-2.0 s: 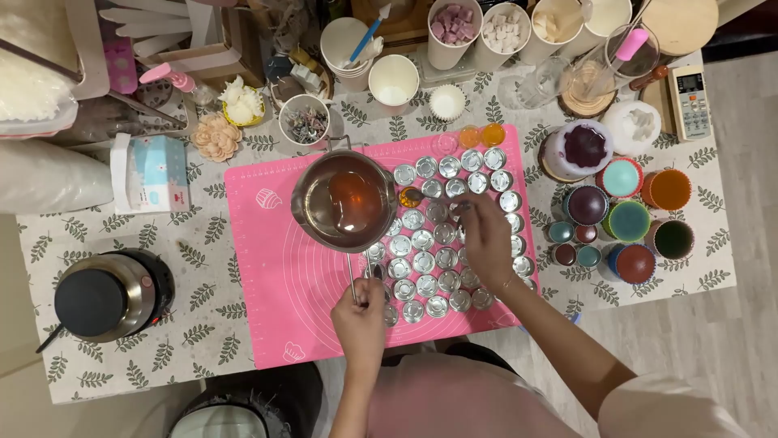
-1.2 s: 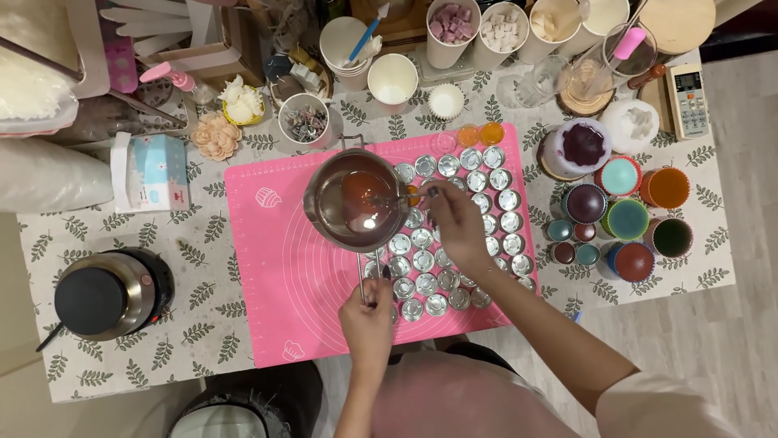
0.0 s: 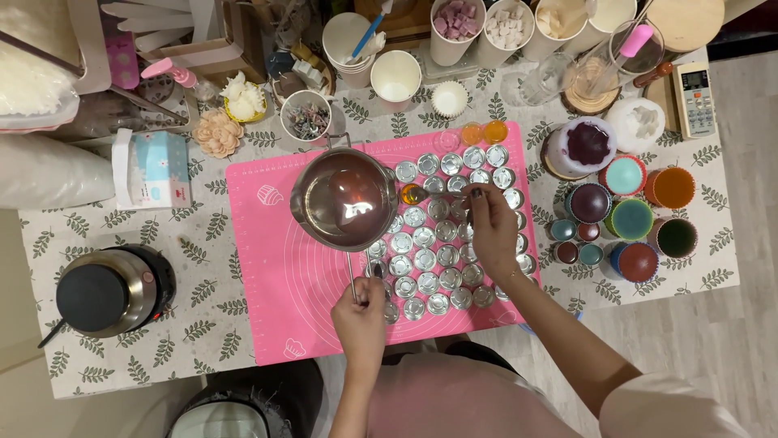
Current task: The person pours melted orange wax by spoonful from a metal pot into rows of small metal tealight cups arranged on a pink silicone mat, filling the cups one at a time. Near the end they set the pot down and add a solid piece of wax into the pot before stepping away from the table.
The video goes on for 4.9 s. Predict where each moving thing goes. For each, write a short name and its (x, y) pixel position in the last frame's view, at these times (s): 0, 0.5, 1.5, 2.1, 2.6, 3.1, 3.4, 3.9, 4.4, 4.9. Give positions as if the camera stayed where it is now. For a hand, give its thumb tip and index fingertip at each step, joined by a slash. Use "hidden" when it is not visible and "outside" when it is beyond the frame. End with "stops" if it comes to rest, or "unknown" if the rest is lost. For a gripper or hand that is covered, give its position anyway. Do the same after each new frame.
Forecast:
metal melting pot with long handle: (344, 202) (344, 202) (382, 196) (368, 197) (371, 194) (377, 195) (371, 193) (364, 193) (372, 192) (374, 193)
small metal spoon: (442, 193) (434, 199) (430, 194) (465, 188) (457, 183) (419, 198) (453, 181) (461, 189) (423, 190) (430, 190)
left hand: (376, 279)/(381, 294) (375, 279)/(381, 295) (403, 277)/(406, 292) (394, 276)/(399, 288) (397, 276)/(400, 289) (402, 275)/(405, 288) (397, 272)/(400, 286) (392, 271)/(396, 286) (398, 272)/(401, 288) (399, 272)/(401, 289)
right hand: (477, 195)/(464, 192) (461, 214)/(449, 204) (472, 188)/(457, 187) (503, 188)/(489, 185) (497, 192)/(482, 188) (454, 192)/(439, 190) (496, 179)/(480, 180) (492, 199)/(478, 189) (459, 188)/(443, 185) (468, 184)/(453, 182)

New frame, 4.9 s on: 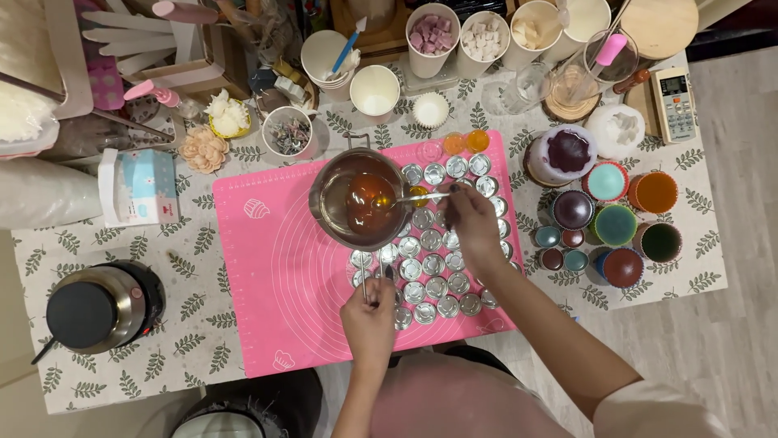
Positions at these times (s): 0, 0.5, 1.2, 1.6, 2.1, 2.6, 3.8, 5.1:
small metal spoon: (417, 198) (453, 194) (408, 196) (416, 198) (453, 194) (436, 189) (452, 196) (443, 192)
right hand: (455, 191)/(440, 190) (489, 195)/(476, 192) (441, 194)/(428, 192) (456, 190)/(442, 190) (490, 194)/(476, 193) (471, 194)/(457, 190) (487, 197)/(473, 193) (485, 188)/(473, 188)

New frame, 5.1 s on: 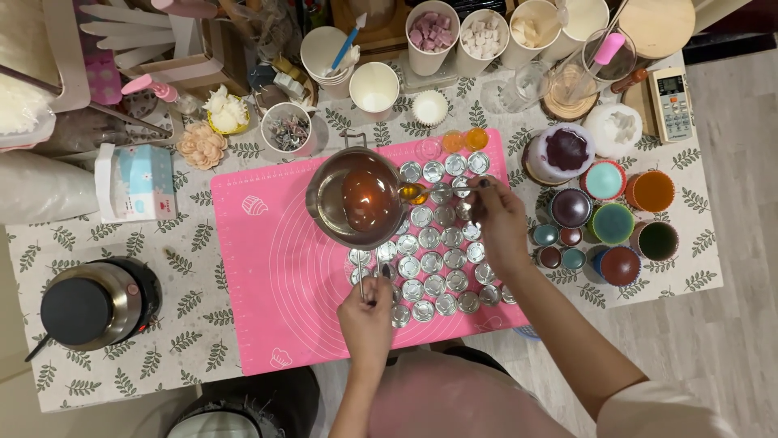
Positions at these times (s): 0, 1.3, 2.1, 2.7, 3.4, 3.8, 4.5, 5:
metal melting pot with long handle: (356, 200) (369, 200) (362, 199) (366, 199) (384, 198) (370, 197) (383, 197) (381, 199)
small metal spoon: (442, 190) (412, 206) (477, 193) (455, 189) (443, 196) (475, 194) (431, 202) (448, 199)
left hand: (385, 279)/(389, 294) (392, 280)/(395, 295) (389, 278)/(392, 295) (391, 279)/(393, 295) (405, 280)/(406, 296) stops
right hand: (485, 186)/(472, 187) (440, 203)/(426, 201) (519, 195)/(506, 192) (501, 199)/(485, 196) (489, 194)/(475, 192) (518, 199)/(505, 194) (466, 201)/(451, 198) (490, 196)/(477, 195)

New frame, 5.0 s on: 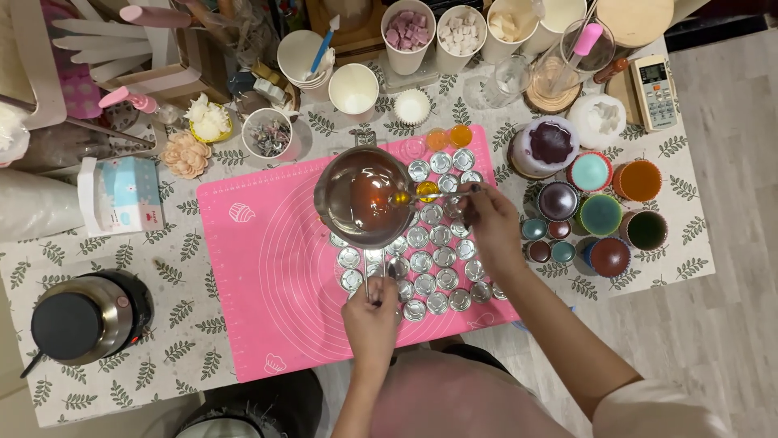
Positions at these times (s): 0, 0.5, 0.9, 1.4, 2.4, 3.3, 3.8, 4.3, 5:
small metal spoon: (434, 196) (461, 196) (431, 195) (412, 202) (447, 188) (453, 191) (456, 196) (439, 194) (437, 196)
right hand: (476, 191)/(463, 190) (495, 203)/(485, 198) (475, 205)/(462, 201) (452, 196)/(439, 192) (488, 202)/(475, 197) (497, 188)/(485, 185) (490, 205)/(478, 199) (479, 205)/(467, 199) (479, 192)/(467, 192)

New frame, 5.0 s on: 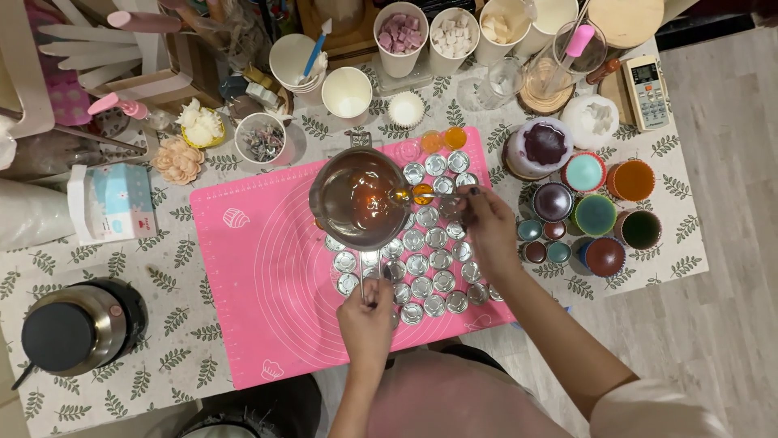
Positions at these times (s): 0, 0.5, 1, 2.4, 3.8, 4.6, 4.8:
metal melting pot with long handle: (361, 201) (357, 199) (359, 199) (383, 192) (382, 195) (395, 192) (397, 192)
small metal spoon: (434, 196) (454, 197) (450, 189) (475, 192) (476, 196) (439, 196) (438, 196)
left hand: (385, 280)/(388, 295) (384, 279)/(385, 295) (384, 279)/(385, 296) (400, 273)/(400, 288) (399, 274)/(400, 285) (408, 274)/(410, 286) (409, 273)/(409, 290)
right hand: (476, 192)/(464, 192) (488, 202)/(476, 197) (489, 201)/(478, 195) (510, 204)/(496, 197) (514, 199)/(500, 196) (471, 195)/(457, 192) (478, 193)/(463, 195)

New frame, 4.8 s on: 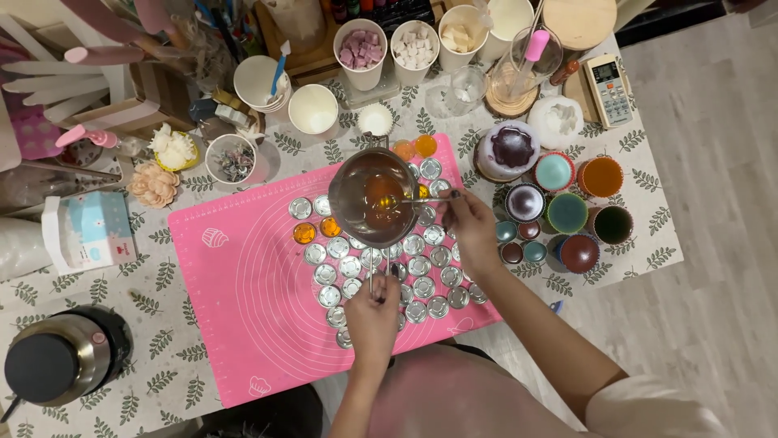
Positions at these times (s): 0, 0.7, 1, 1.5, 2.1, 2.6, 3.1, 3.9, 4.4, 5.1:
metal melting pot with long handle: (376, 200) (360, 201) stops
small metal spoon: (417, 201) (440, 200) (418, 213) (416, 202) (441, 198) (407, 201) (442, 195) (435, 191) (406, 210) (449, 194)
right hand: (455, 195)/(441, 198) (469, 217)/(460, 206) (450, 222)/(439, 211) (454, 198)/(441, 199) (470, 214)/(461, 204) (436, 203)/(423, 198) (483, 194)/(469, 192) (472, 207)/(459, 198) (444, 209)/(431, 206) (483, 200)/(471, 194)

